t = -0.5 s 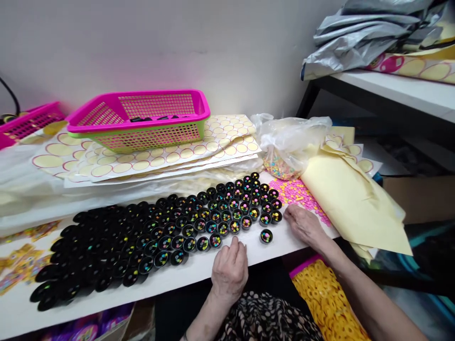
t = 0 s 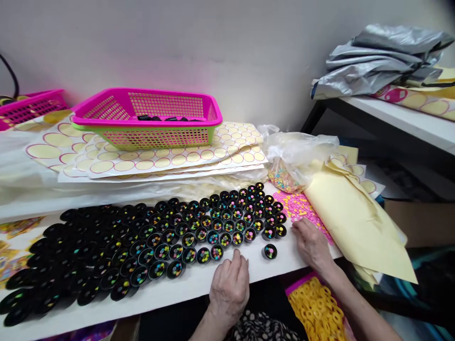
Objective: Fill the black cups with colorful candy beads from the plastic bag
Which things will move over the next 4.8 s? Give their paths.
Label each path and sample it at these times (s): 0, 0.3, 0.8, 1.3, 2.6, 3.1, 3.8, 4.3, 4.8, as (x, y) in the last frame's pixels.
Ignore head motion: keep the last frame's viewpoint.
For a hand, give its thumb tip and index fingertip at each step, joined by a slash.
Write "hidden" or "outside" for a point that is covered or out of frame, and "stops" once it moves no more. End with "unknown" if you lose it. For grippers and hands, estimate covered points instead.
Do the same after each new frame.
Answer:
pinch of pink and yellow candy beads: (294, 226) (248, 192) (231, 193) hidden (289, 224) (288, 228) (229, 197) (223, 194) (223, 195)
right hand: (296, 227)/(292, 230) (249, 194)/(248, 199) (233, 193)/(235, 199) (247, 185)/(246, 189) (290, 227)/(292, 233) (291, 231)/(288, 236) (229, 196)/(231, 200) (224, 195)/(226, 199) (225, 195)/(226, 200)

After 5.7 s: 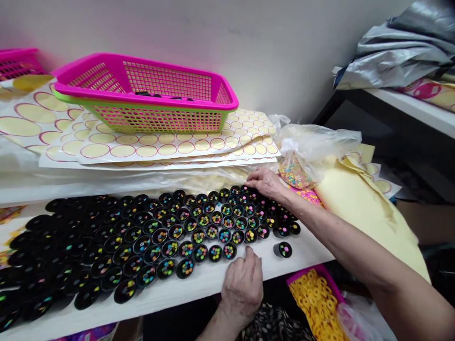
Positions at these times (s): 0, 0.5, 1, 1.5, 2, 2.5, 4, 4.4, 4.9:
pinch of pink and yellow candy beads: (247, 184) (246, 186) (279, 202) (313, 218) (306, 201) (236, 188) hidden (307, 216) (305, 225)
right hand: (246, 183)/(247, 185) (245, 186)/(245, 185) (268, 174)/(266, 177) (315, 223)/(312, 224) (306, 204)/(306, 208) (237, 189)/(237, 192) (308, 189)/(305, 192) (310, 219)/(305, 222) (307, 225)/(306, 229)

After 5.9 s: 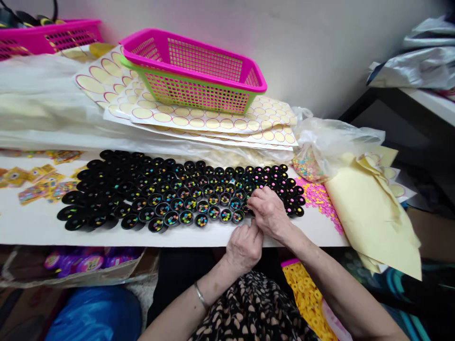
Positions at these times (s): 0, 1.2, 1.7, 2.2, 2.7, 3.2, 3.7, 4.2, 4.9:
pinch of pink and yellow candy beads: (248, 204) hidden (311, 205) (305, 207) (306, 209) (253, 193) (250, 193) (276, 195) (309, 199)
left hand: (259, 235)/(259, 234) (260, 232)/(261, 234) (262, 230)/(264, 225) (261, 233)/(262, 227) (261, 233)/(261, 227) (260, 234)/(259, 227) (260, 234)/(258, 227) (259, 232)/(260, 227) (262, 230)/(264, 225)
right hand: (250, 204)/(249, 210) (251, 204)/(251, 209) (314, 206)/(311, 207) (307, 208)/(306, 212) (309, 208)/(305, 210) (256, 195)/(254, 200) (257, 197)/(253, 202) (288, 184)/(285, 185) (311, 202)/(306, 206)

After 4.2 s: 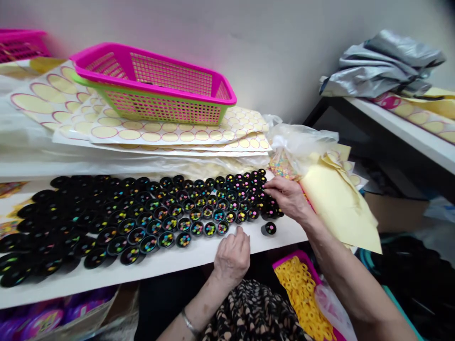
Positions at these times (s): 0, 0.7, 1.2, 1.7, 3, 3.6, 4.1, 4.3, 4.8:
pinch of pink and yellow candy beads: (258, 202) (288, 200) (286, 205) (288, 207) (244, 202) (273, 202) (295, 203) (290, 212) (288, 209)
right hand: (266, 190)/(263, 192) (290, 203)/(287, 207) (288, 206)/(288, 210) (289, 207)/(286, 211) (250, 206)/(246, 209) (304, 199)/(300, 199) (298, 207)/(294, 210) (291, 212)/(290, 216) (290, 208)/(289, 213)

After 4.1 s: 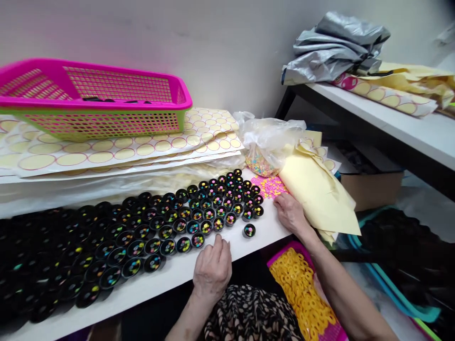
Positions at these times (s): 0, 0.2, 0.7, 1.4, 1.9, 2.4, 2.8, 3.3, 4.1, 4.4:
pinch of pink and yellow candy beads: (274, 200) (270, 210) (269, 207) (268, 211) (218, 199) (204, 203) (203, 203) (232, 203) (270, 202) (271, 202)
right hand: (278, 203)/(275, 207) (272, 210)/(271, 214) (270, 206)/(271, 211) (272, 213)/(269, 216) (221, 199)/(220, 203) (210, 203)/(208, 209) (211, 206)/(207, 211) (274, 191)/(272, 193) (270, 203)/(271, 208) (272, 201)/(272, 207)

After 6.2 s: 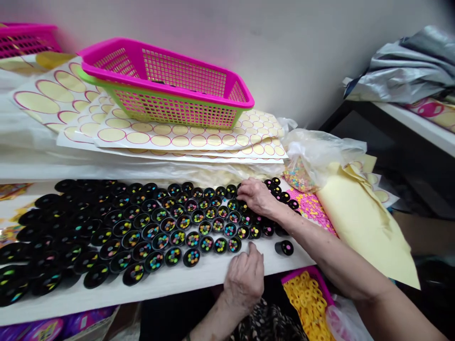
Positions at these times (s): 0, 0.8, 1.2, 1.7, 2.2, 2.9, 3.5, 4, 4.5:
pinch of pink and yellow candy beads: (238, 196) (264, 194) (239, 193) (238, 194) (240, 188) (236, 190) (238, 191) stops
right hand: (238, 197)/(238, 200) (266, 194)/(263, 198) (238, 194)/(242, 191) (238, 197)/(244, 193) (241, 189)/(242, 191) (242, 196)/(243, 198) (244, 196)/(243, 199) (242, 197)/(241, 199) (243, 193)/(241, 195)

